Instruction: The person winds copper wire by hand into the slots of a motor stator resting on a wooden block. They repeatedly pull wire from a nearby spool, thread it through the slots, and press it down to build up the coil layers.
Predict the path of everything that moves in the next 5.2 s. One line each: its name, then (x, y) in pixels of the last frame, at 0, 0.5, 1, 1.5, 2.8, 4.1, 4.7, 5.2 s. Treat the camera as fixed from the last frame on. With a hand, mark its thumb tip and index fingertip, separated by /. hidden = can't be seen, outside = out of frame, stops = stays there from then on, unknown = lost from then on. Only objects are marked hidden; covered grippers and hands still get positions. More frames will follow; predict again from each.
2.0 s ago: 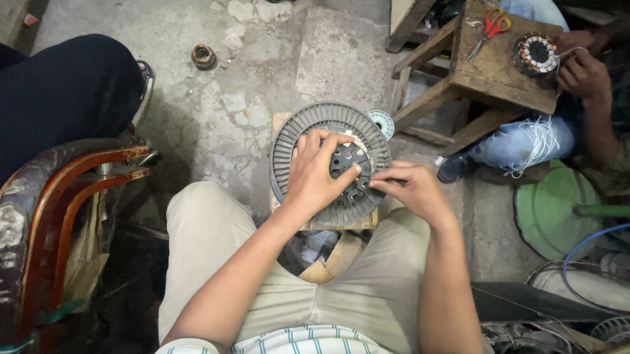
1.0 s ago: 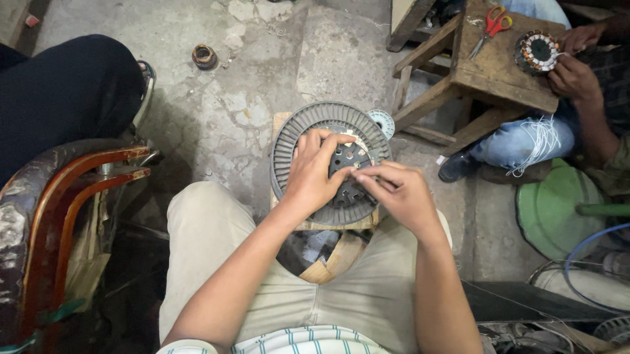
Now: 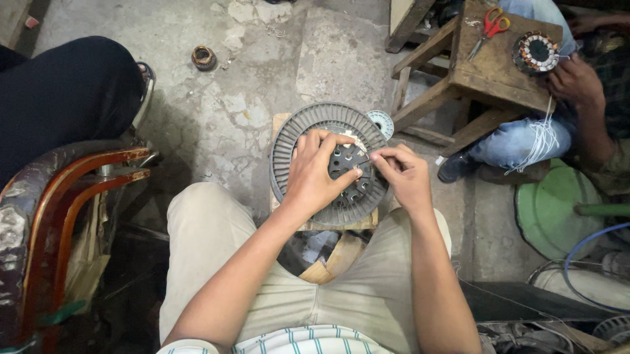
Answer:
thin copper wire: (369, 157) (367, 156) (369, 163) (371, 163) (371, 164) (369, 169) (372, 168) (364, 172)
right hand: (375, 159)/(375, 154) (370, 164)/(369, 157) (365, 172)/(367, 165) (364, 175)/(366, 168) (371, 178)/(371, 170) (366, 181)/(368, 172) (377, 174)/(377, 165) (368, 175)/(367, 172)

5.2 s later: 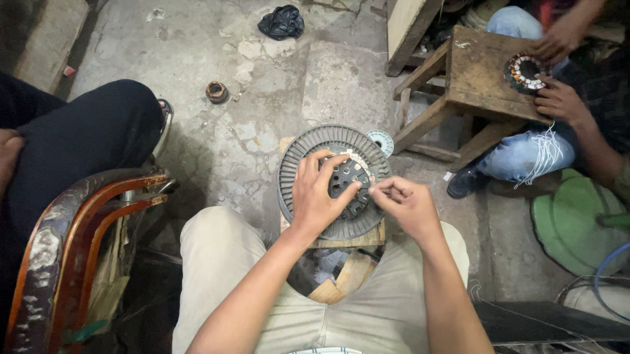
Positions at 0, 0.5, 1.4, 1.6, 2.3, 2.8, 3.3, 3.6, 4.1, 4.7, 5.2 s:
thin copper wire: (369, 189) (359, 187) (374, 179) (385, 170) (368, 176) (379, 191) (372, 191) (369, 190) (358, 185) (356, 181) (379, 175)
right hand: (373, 192)/(372, 189) (369, 190)/(364, 185) (384, 182)/(380, 179) (394, 175)/(393, 171) (368, 191)/(361, 182) (386, 196)/(385, 187) (379, 195)/(377, 186) (376, 194)/(375, 185) (367, 190)/(361, 186) (370, 184)/(360, 185) (389, 179)/(388, 176)

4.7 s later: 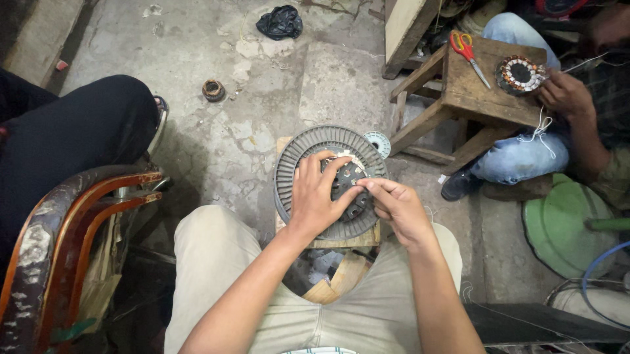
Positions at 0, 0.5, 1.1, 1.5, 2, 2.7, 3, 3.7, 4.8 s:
thin copper wire: (355, 182) (379, 177) (370, 173) (366, 197) (372, 195) (369, 190) (369, 190) (370, 195) (349, 202)
right hand: (370, 186)/(359, 186) (389, 181)/(387, 178) (375, 179)/(375, 174) (367, 201)/(371, 195) (381, 198)/(379, 190) (374, 198)/(374, 188) (374, 197)/(373, 191) (373, 201)/(375, 197) (358, 208)/(354, 198)

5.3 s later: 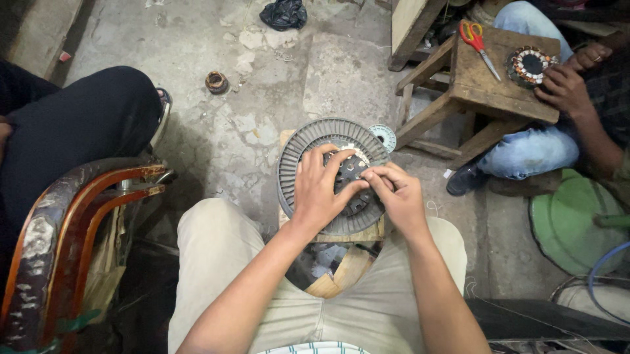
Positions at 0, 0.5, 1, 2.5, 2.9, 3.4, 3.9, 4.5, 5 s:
thin copper wire: (361, 175) (381, 169) (374, 169) (371, 184) (361, 185) (358, 178) (406, 155) (389, 168) (375, 140)
right hand: (368, 177)/(364, 174) (390, 171)/(392, 162) (378, 175)/(379, 168) (376, 192)/(376, 183) (369, 192)/(365, 185) (365, 185)/(362, 180) (414, 161)/(415, 155) (410, 160)/(398, 168) (393, 142)/(379, 138)

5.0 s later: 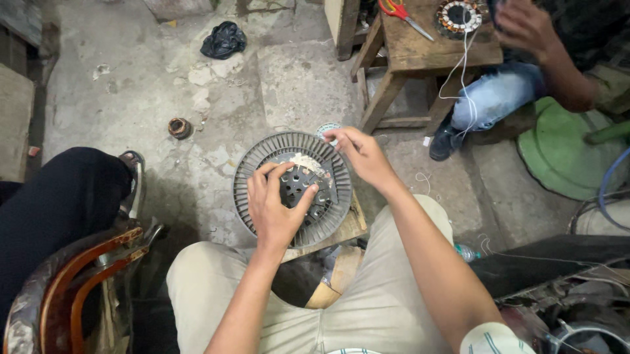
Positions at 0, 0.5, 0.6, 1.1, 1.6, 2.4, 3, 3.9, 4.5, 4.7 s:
thin copper wire: (323, 140) (292, 115) (293, 115) (323, 121) (357, 132) (328, 125) (390, 84) (395, 122) (357, 142) (347, 147)
right hand: (339, 137)/(327, 136) (294, 114)/(295, 110) (294, 113)/(296, 108) (329, 112)/(324, 119) (369, 121)/(360, 131) (353, 79)/(331, 101) (400, 80)/(413, 59) (422, 87)/(421, 95) (418, 84)/(418, 37) (473, 114)/(463, 71)

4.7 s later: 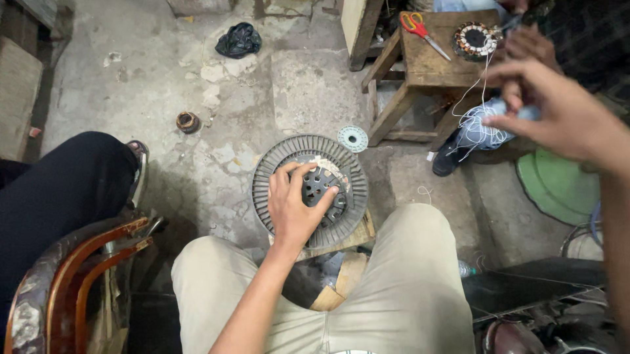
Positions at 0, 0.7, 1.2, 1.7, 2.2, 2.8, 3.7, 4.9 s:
thin copper wire: (369, 150) (336, 164) (343, 174) (341, 173) (351, 189) (341, 194) (331, 184) (343, 178)
right hand: (492, 127)/(486, 86) (347, 181)/(339, 164) (348, 174)/(349, 172) (338, 188)/(335, 178) (360, 194)/(356, 186) (346, 199)/(344, 190) (343, 187)/(336, 184) (340, 198)/(337, 192)

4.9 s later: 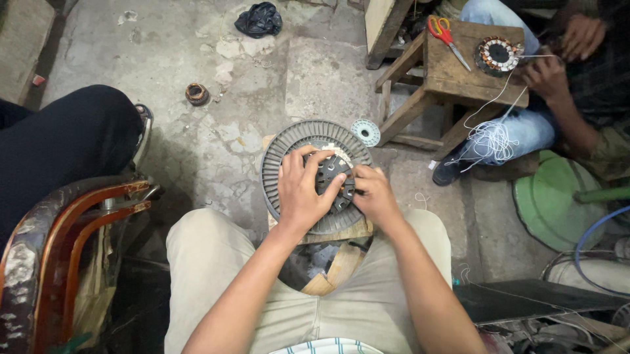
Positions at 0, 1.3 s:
right hand: (348, 191)/(346, 185) (353, 179)/(346, 178)

